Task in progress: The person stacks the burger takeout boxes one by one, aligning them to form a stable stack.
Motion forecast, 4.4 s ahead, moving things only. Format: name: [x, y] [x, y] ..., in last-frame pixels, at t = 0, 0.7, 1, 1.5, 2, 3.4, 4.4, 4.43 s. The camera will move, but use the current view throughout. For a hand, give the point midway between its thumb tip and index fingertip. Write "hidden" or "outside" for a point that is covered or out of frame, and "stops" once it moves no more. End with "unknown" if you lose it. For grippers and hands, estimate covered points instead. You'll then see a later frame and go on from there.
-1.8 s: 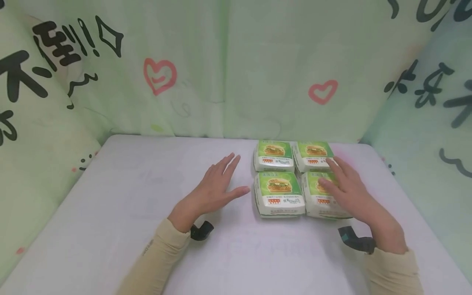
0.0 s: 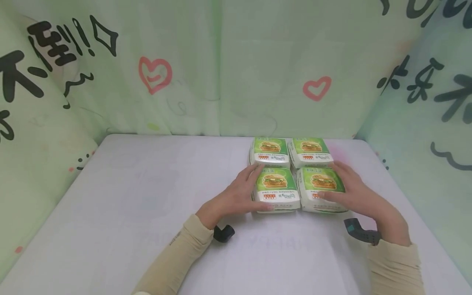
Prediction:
green and white burger box: [277, 188] [271, 188] [266, 187] [260, 187] [249, 187] [239, 188] [222, 196] [222, 196]
green and white burger box: [322, 188] [320, 188] [319, 189] [316, 190] [311, 192] [296, 182] [273, 170] [272, 170]
left hand: [274, 184] [268, 184] [264, 183] [258, 182] [249, 183] [240, 183] [234, 180] [234, 180]
right hand: [326, 178] [323, 185] [326, 185] [326, 187] [321, 189] [307, 177] [285, 167] [284, 166]

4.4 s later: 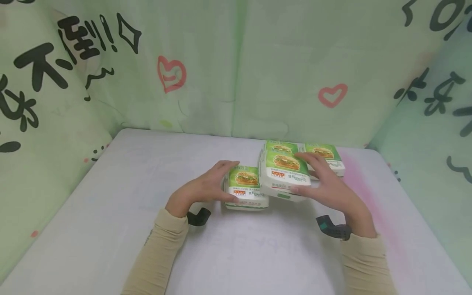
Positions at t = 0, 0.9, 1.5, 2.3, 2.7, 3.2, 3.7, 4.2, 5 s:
green and white burger box: [285, 174] [264, 172] [258, 173] [254, 175] stops
left hand: [246, 181] [245, 180] [248, 182] [242, 170] [245, 170] [245, 169] [245, 169] [245, 170] [244, 166]
right hand: [297, 170] [277, 171] [271, 173] [267, 174] [266, 174] [284, 164] [292, 160] [288, 159] [284, 158]

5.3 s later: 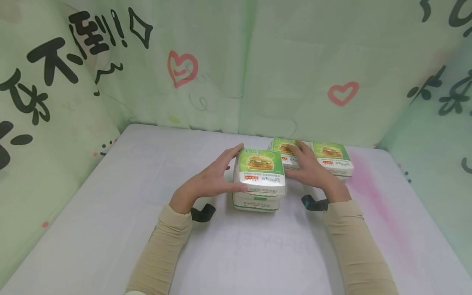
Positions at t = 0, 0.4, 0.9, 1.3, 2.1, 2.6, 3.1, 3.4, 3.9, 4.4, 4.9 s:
green and white burger box: [290, 155] [289, 155] [288, 155] [287, 155] [286, 155] [286, 153] [288, 147] [290, 141] [293, 134] [290, 129] [281, 135]
right hand: [290, 158] [293, 157] [293, 157] [292, 157] [291, 155] [293, 154] [297, 148] [300, 144] [303, 138] [303, 134] [295, 139]

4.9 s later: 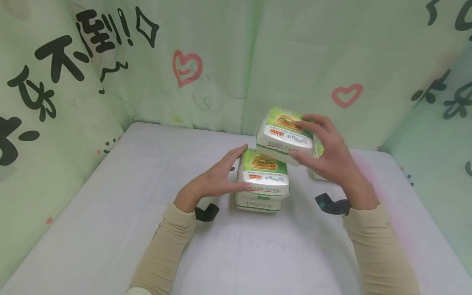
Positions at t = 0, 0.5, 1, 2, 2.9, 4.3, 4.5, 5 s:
green and white burger box: [286, 135] [280, 141] [274, 145] [269, 152] [268, 154] stops
left hand: [256, 164] [256, 164] [256, 165] [257, 167] [250, 153] [254, 152] stops
right hand: [299, 140] [294, 145] [288, 151] [284, 158] [282, 159] [322, 142] [323, 144] [326, 149]

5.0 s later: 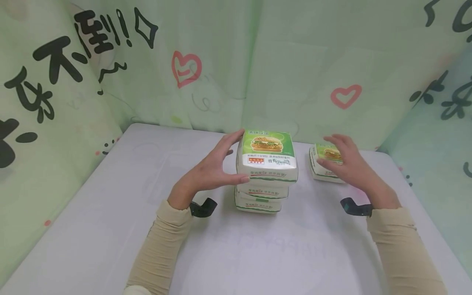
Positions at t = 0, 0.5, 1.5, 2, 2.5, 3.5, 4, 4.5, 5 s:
green and white burger box: [331, 163] [331, 163] [329, 163] [329, 164] [328, 164] [325, 165] [324, 161] [324, 152] [325, 143]
right hand: [325, 150] [332, 156] [332, 163] [336, 164] [338, 165] [335, 163] [334, 159] [333, 152] [334, 146]

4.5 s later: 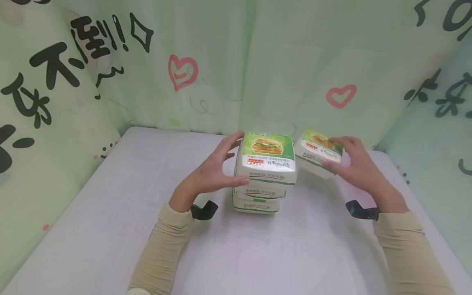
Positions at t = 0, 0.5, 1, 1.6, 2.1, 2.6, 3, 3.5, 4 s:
green and white burger box: [319, 152] [319, 143] [322, 134] [321, 124] [313, 121] [296, 126] [285, 130] [279, 134] [279, 135]
right hand: [330, 152] [331, 146] [335, 134] [336, 124] [329, 122] [314, 127] [304, 131] [297, 133] [298, 132]

